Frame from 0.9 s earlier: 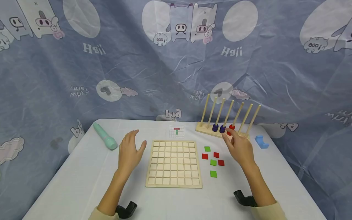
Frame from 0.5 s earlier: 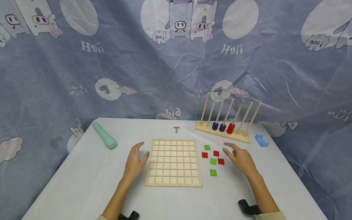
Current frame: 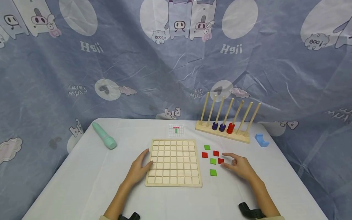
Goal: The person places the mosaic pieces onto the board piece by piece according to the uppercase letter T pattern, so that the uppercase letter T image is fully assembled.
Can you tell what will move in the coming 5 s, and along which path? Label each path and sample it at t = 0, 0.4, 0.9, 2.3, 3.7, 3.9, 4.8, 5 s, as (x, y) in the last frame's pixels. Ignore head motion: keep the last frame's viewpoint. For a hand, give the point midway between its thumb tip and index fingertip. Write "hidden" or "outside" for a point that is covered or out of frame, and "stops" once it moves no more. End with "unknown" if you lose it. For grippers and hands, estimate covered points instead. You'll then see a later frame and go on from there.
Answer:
red square mosaic tile: (221, 161) (221, 162) (222, 160) (186, 149) (180, 148) stops
right hand: (226, 160) (226, 163) (228, 162) (191, 150) (184, 148) (185, 148) (205, 154) (209, 155)

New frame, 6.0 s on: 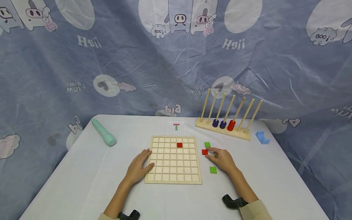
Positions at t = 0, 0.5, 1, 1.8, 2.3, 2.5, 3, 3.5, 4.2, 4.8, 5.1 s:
red square mosaic tile: (205, 152) (205, 152) (205, 152) (190, 155) (178, 147) (176, 145) stops
right hand: (210, 153) (210, 153) (210, 154) (194, 155) (182, 147) (181, 145) (178, 145) (178, 145) (178, 145) (188, 145) (201, 145)

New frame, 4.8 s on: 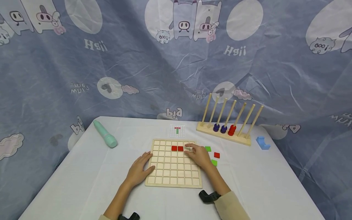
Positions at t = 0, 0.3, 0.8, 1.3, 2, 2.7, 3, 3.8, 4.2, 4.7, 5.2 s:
red square mosaic tile: (217, 155) (217, 155) (217, 155) (217, 155) (217, 155) (217, 155) (217, 155) (205, 153) (189, 154) (175, 151) (170, 149)
right hand: (188, 149) (201, 149) (220, 152) (220, 154) (221, 155) (221, 156) (221, 156) (208, 154) (192, 155) (178, 152) (173, 149)

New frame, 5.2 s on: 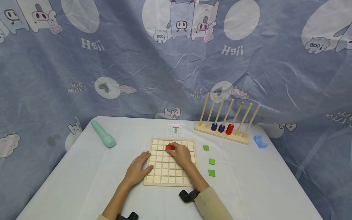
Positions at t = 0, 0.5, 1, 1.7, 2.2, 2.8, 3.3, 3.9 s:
right hand: (171, 148) (169, 147) (169, 147) (174, 147) (189, 144) (206, 144) (208, 145) (209, 146)

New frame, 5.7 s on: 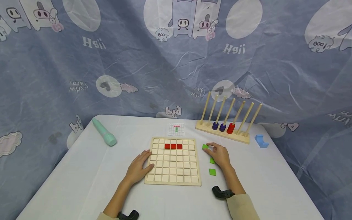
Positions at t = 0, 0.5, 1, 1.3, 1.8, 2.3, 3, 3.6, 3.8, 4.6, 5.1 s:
green square mosaic tile: (205, 147) (196, 148) (181, 151) (176, 151) (174, 151) stops
right hand: (209, 147) (200, 149) (185, 151) (179, 151) (177, 152) (177, 151) (177, 152) (177, 152) (178, 152) (204, 158) (218, 162)

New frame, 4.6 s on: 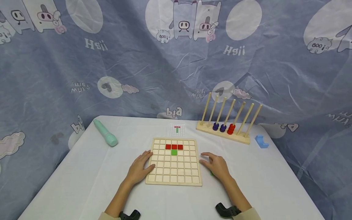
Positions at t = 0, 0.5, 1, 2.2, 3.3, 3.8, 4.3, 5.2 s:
green square mosaic tile: (213, 161) (213, 161) (214, 161) (213, 160) (201, 156) (183, 158) (174, 157) (174, 157)
right hand: (204, 158) (218, 162) (219, 162) (218, 162) (206, 157) (187, 159) (179, 157) (178, 158)

